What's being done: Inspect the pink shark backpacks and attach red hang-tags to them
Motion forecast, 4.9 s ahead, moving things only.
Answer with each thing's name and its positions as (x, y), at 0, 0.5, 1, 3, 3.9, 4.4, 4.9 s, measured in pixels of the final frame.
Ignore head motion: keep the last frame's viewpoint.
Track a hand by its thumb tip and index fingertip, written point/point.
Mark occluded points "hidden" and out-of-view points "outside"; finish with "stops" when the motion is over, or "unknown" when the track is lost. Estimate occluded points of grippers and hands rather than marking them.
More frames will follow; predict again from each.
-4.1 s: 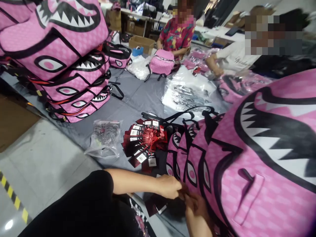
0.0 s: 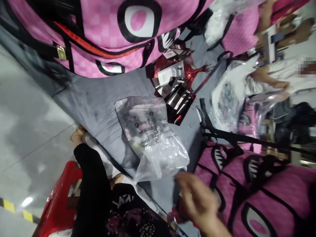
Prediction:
pink shark backpack: (313, 227) (313, 227) (313, 227) (172, 208) (188, 228) (185, 215) (190, 202)
green pen-shaped tool: hidden (131, 147) (190, 216) outside outside outside outside
clear plastic bag of cards: (151, 137) (148, 136) (176, 129) stops
right hand: (158, 142)/(156, 135) (142, 153)/(139, 151) (188, 215)/(188, 215) outside outside outside/(211, 226) (215, 228)/(209, 223)

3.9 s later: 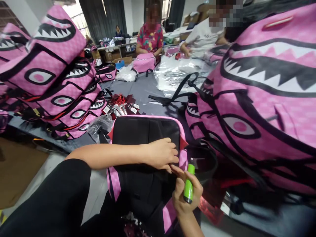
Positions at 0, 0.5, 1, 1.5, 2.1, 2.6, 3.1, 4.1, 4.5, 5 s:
pink shark backpack: (146, 168) (133, 158) (133, 150) (135, 148) (134, 143) (135, 142) (135, 162) (155, 192) (157, 188) (149, 183)
green pen-shaped tool: (189, 181) (188, 172) (178, 163) (178, 163) (177, 160) (179, 160) (179, 169) (153, 197) (164, 173) (158, 163)
left hand: (172, 168)/(169, 158) (156, 157)/(153, 151) (156, 155)/(152, 153) (156, 154)/(152, 153) (155, 152)/(153, 156) (155, 152)/(154, 155) (158, 154)/(152, 147) (142, 159)/(159, 133) (147, 150)/(161, 132) (148, 145)/(154, 131)
right hand: (177, 179)/(183, 172) (175, 161)/(175, 160) (163, 155)/(164, 157) (164, 154)/(165, 156) (163, 152)/(166, 156) (164, 152)/(166, 156) (164, 158)/(168, 147) (147, 187)/(140, 179) (154, 171)/(157, 161) (153, 163)/(148, 158)

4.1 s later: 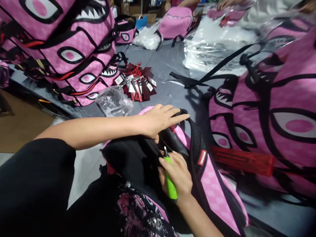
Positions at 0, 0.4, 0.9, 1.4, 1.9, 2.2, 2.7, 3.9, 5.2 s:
pink shark backpack: (170, 172) (170, 168) (162, 163) (160, 161) (159, 162) (161, 162) (170, 166) (163, 160) (138, 161)
green pen-shaped tool: (169, 176) (183, 157) (178, 146) (176, 145) (175, 144) (176, 145) (177, 147) (162, 137) (167, 138)
left hand: (157, 139)/(187, 115) (163, 131)/(188, 114) (166, 126)/(178, 112) (166, 130)/(180, 113) (166, 130)/(178, 115) (164, 128)/(174, 116) (150, 132)/(171, 106) (149, 122)/(167, 109) (124, 134)/(138, 115)
right hand: (161, 166)/(158, 158) (172, 153)/(176, 144) (171, 146)/(166, 140) (168, 144)/(164, 139) (167, 143)/(166, 140) (167, 142)/(166, 140) (168, 142)/(167, 143) (156, 135)/(155, 131) (145, 126)/(143, 126)

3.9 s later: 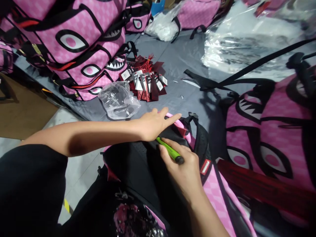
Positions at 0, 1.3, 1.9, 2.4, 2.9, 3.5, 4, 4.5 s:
pink shark backpack: (168, 178) (138, 174) (136, 144) (139, 157) (147, 163) (148, 158) (145, 164) (145, 173)
green pen-shaped tool: (170, 151) (182, 170) (144, 56) (258, 49) (189, 119) (184, 110) (233, 127) (163, 141)
clear plastic bag of cards: (118, 101) (118, 101) (124, 91) (200, 74) (196, 102) (200, 103) (180, 104) (180, 104)
black card with pink print: hidden hidden hidden hidden hidden hidden (200, 112) (144, 134)
left hand: (155, 129)/(179, 115) (125, 139)/(143, 119) (114, 133)/(133, 113) (118, 127)/(135, 110) (121, 126)/(136, 111) (123, 126)/(138, 111) (122, 129)/(141, 112) (124, 130)/(145, 113)
right hand: (162, 147)/(162, 141) (152, 142)/(149, 140) (136, 71)/(136, 73) (231, 65)/(230, 66) (195, 120)/(191, 119) (188, 111)/(188, 111) (191, 119)/(197, 116) (157, 136)/(153, 134)

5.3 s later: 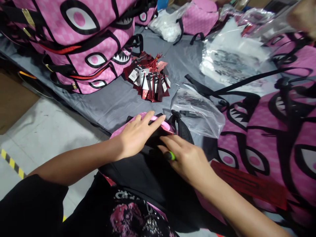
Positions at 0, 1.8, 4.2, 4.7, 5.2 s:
pink shark backpack: (158, 178) hidden (194, 45) stops
pink shark backpack: (304, 148) (304, 148) hidden (163, 157) (160, 147)
green pen-shaped tool: (170, 156) hidden hidden (194, 180) (212, 189)

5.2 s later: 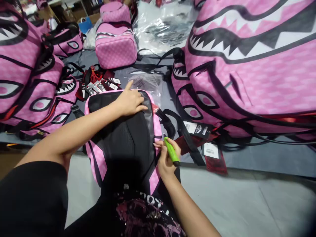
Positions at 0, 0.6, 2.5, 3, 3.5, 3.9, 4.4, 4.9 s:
pink shark backpack: (124, 142) (123, 137) (143, 135) (143, 155) (162, 160) (160, 165) (157, 162) (159, 158)
green pen-shaped tool: (171, 151) (167, 134) hidden (145, 164) (151, 158) (154, 147) (151, 143) (157, 142)
left hand: (151, 120)/(143, 111) (147, 134)/(143, 131) (140, 171)/(128, 153) (117, 138)/(121, 126) (135, 140)/(142, 110) (136, 133)/(139, 113) (139, 132)/(146, 109) (141, 130)/(151, 110)
right hand: (164, 146)/(167, 140) (157, 129)/(157, 133) unknown

